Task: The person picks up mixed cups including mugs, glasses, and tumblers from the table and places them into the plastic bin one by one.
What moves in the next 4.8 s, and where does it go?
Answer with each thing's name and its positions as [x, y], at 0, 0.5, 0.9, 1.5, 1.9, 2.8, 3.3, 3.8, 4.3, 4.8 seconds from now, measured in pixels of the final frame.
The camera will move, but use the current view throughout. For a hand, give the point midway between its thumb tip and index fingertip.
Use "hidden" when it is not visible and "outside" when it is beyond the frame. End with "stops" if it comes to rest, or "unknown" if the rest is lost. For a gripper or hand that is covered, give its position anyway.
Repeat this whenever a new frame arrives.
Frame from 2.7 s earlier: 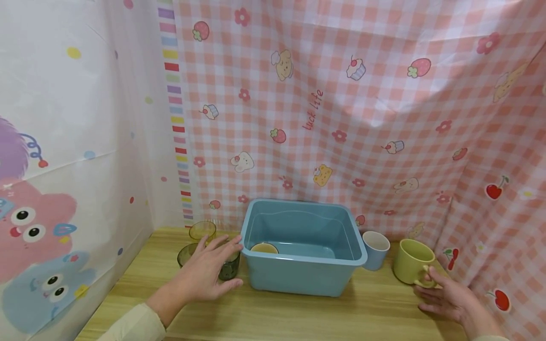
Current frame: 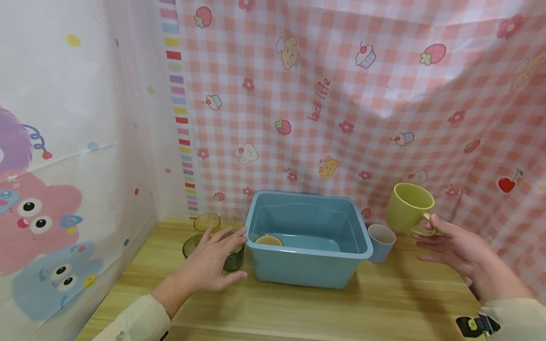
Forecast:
green mug: [409, 207] [392, 197] [376, 188] [349, 182] [332, 181] [299, 187] [285, 203] [281, 214] [280, 220] [279, 226]
right hand: [421, 222] [405, 210] [384, 201] [356, 192] [345, 191] [316, 193] [301, 205] [294, 213] [292, 220] [290, 225]

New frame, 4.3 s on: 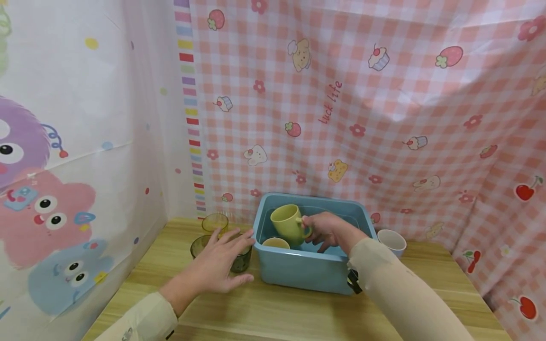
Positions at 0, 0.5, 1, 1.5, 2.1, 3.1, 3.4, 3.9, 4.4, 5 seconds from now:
green mug: [288, 223] [287, 228] [287, 231] [287, 231] [292, 233] [292, 233] [291, 232] [285, 231] [287, 232] [282, 229]
right hand: [300, 223] [297, 228] [297, 232] [297, 232] [308, 232] [305, 234] [302, 238] [298, 239] stops

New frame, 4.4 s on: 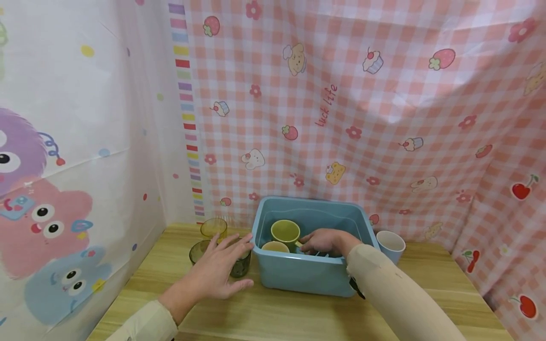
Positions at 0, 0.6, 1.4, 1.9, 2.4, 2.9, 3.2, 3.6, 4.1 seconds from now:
right hand: [296, 242] [294, 240] [292, 239] [291, 233] [301, 229] [312, 220] [323, 212] [339, 206] [359, 203]

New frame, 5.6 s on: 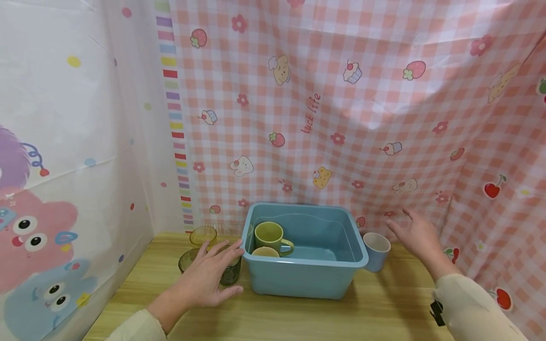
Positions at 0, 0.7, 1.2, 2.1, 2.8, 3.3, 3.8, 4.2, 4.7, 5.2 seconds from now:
right hand: [388, 212] [381, 229] [374, 232] [373, 236] [374, 239] [376, 237] [378, 236] [373, 242] [378, 252] [389, 261]

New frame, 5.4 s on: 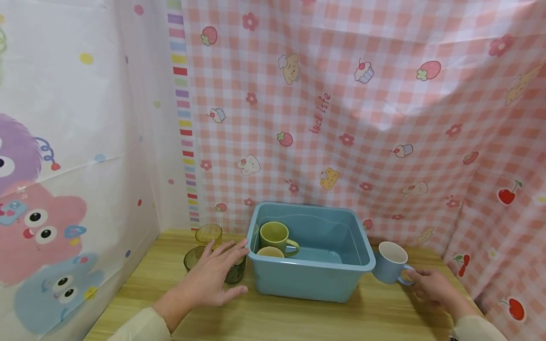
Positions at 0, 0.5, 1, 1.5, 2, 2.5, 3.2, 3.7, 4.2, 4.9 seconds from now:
light blue mug with white interior: [390, 262] [390, 262] [389, 262] [389, 262] [387, 261] [395, 258] [401, 245] [406, 232] [400, 216] [384, 202]
right hand: [400, 272] [399, 268] [395, 268] [396, 267] [393, 262] [394, 259] [405, 250] [410, 241] [403, 227] [390, 214]

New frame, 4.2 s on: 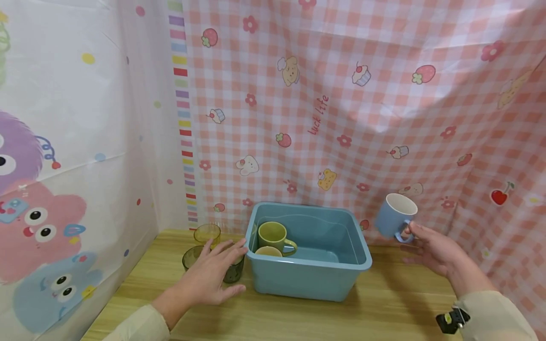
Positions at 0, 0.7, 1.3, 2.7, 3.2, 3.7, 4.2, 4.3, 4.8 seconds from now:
light blue mug with white interior: [396, 216] [381, 202] [370, 201] [328, 217] [319, 229] [311, 238] [305, 243] [305, 243] [303, 248]
right hand: [399, 227] [386, 214] [378, 214] [344, 224] [336, 232] [329, 239] [324, 242] [324, 243] [322, 247]

